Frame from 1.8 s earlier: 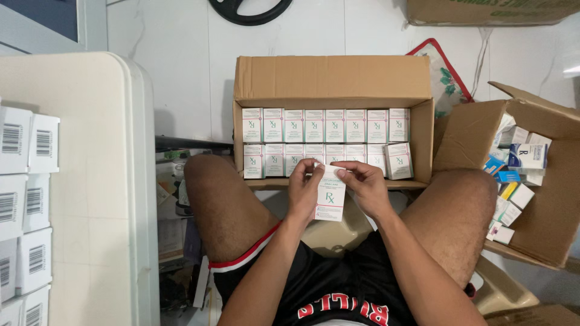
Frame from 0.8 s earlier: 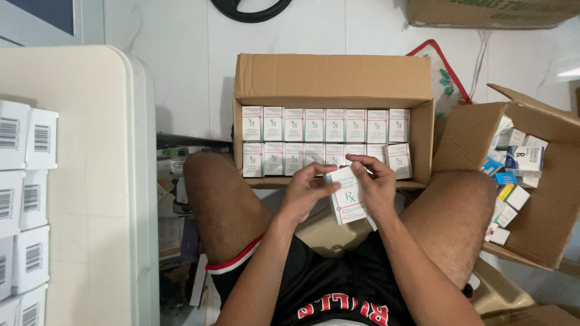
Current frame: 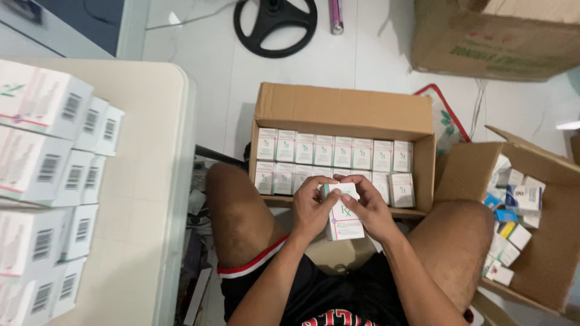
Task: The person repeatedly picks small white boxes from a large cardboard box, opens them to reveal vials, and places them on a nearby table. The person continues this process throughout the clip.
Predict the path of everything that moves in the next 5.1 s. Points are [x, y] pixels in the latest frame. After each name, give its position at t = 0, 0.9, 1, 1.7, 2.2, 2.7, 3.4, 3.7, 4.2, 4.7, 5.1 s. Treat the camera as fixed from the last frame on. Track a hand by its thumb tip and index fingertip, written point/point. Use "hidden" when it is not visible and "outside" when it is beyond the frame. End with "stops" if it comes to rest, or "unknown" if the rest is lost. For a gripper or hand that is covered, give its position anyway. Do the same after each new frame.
white Rx medicine box: [343, 212] outside outside hidden hidden hidden hidden hidden hidden hidden hidden
white Rx medicine box: [401, 190] [401, 190] [401, 190] [401, 190] [391, 182] [361, 165] [331, 182] [331, 185] [342, 189] [337, 191] [342, 190]
left hand: [337, 191]/[335, 183] outside [77, 324]/outside [346, 203]/[316, 169] [326, 182]/[311, 175] [337, 186]/[325, 167] [326, 184]/[316, 168] [327, 185]/[317, 166] [334, 191]/[318, 166] [338, 198]/[333, 180] [336, 205]/[334, 182]
right hand: [342, 199]/[342, 183] [77, 325]/[11, 315] [51, 315]/outside [336, 216]/[332, 193] [376, 196]/[402, 178] [352, 180]/[370, 153] [359, 186]/[358, 182] [355, 193]/[356, 190] [365, 195]/[370, 173] [339, 218]/[350, 202] [354, 197]/[356, 176]

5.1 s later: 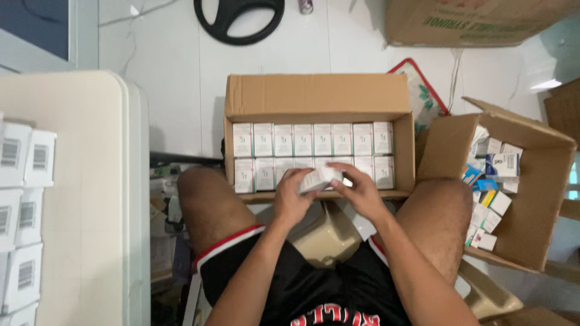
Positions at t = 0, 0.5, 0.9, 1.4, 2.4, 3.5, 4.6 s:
white Rx medicine box: [319, 178] [316, 175] [309, 177] [314, 184] [309, 186] [317, 183] [319, 187]
left hand: [315, 194]/[310, 170] [317, 184]/[291, 153] [303, 177]/[290, 161] [311, 184]/[301, 169] [318, 199]/[301, 164] [327, 205]/[303, 161] [322, 212]/[315, 168]
right hand: [333, 184]/[333, 162] [331, 187]/[342, 152] [336, 181]/[342, 160] [347, 182]/[350, 165] [325, 182]/[327, 172] [329, 192]/[328, 162] [323, 206]/[325, 167]

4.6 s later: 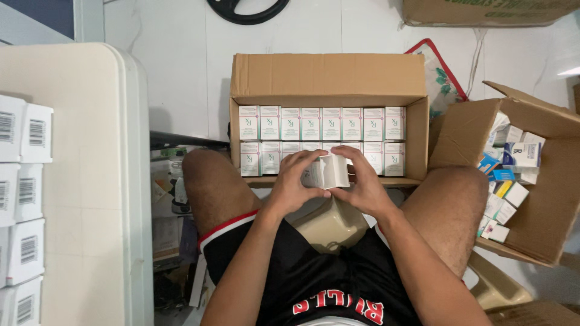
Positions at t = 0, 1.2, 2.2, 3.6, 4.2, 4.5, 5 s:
white Rx medicine box: [325, 172] [323, 176] [319, 170] [313, 162] [322, 163] [323, 160] [326, 164]
left hand: [329, 198]/[323, 153] [339, 190]/[324, 154] [328, 186]/[319, 146] [314, 179]/[300, 146] [325, 180]/[305, 148] [316, 180]/[302, 148] [325, 182]/[307, 150]
right hand: [330, 192]/[333, 152] [335, 176]/[331, 171] [323, 179]/[330, 184] [320, 179]/[325, 169] [344, 160]/[348, 156] [330, 177]/[331, 173] [342, 165]/[351, 152]

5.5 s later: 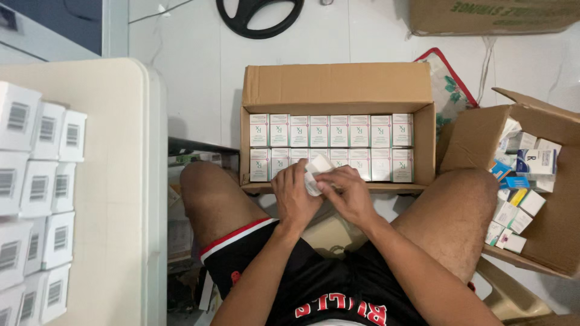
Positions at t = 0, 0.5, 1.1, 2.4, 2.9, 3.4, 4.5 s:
white Rx medicine box: [317, 174] [309, 181] [318, 168] [323, 182] [326, 182] [322, 180] [296, 186]
left hand: [320, 187]/[303, 156] [323, 193]/[293, 165] [332, 190]/[288, 163] [313, 170]/[306, 161] [315, 164]/[315, 155] [308, 162]/[311, 154] [300, 170]/[287, 139]
right hand: [318, 186]/[318, 175] [314, 186]/[312, 175] [329, 172]/[346, 159] [331, 169]/[334, 150] [334, 167]/[330, 156] [332, 168]/[330, 157] [329, 200]/[320, 161]

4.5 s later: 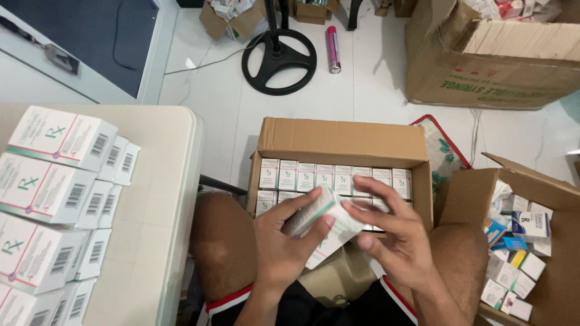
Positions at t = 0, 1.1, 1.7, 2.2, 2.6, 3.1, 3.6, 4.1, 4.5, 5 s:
white Rx medicine box: [324, 226] outside [27, 229] hidden hidden hidden hidden hidden hidden hidden
white Rx medicine box: [287, 175] [287, 175] [287, 175] [287, 175] [287, 175] [283, 181] [322, 195] [328, 213] [336, 217] [335, 210]
left hand: [329, 213]/[319, 187] [57, 313]/outside [207, 198]/[144, 176] [318, 201]/[309, 189] [294, 203]/[288, 199] [293, 201]/[287, 196] [318, 206]/[303, 193] [319, 215]/[301, 197] [323, 224]/[322, 197] [327, 225]/[321, 199]
right hand: [353, 240]/[347, 207] [35, 271]/outside [218, 136]/[218, 106] [351, 235]/[355, 230] [302, 203]/[309, 196] [290, 201]/[299, 200] [345, 208]/[346, 195] [355, 221]/[349, 204] [352, 224]/[351, 201] [354, 218]/[349, 197]

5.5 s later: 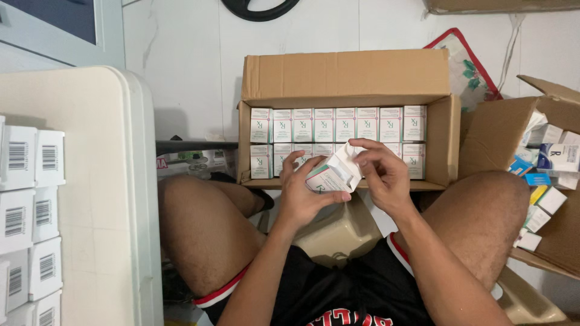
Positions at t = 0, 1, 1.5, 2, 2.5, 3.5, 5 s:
white Rx medicine box: [333, 172] [327, 171] [331, 173] [337, 179] [331, 178] [317, 172] [320, 172]
left hand: [350, 200]/[323, 159] [338, 191]/[311, 152] [345, 195]/[326, 159] [343, 196]/[325, 163] [337, 194]/[319, 161] [306, 162]/[299, 161] [332, 184]/[300, 151]
right hand: [362, 160]/[355, 157] [345, 185]/[343, 181] [340, 188]/[346, 162] [339, 192]/[362, 173] [333, 199]/[332, 160] [342, 172]/[336, 162] [334, 182]/[330, 179]

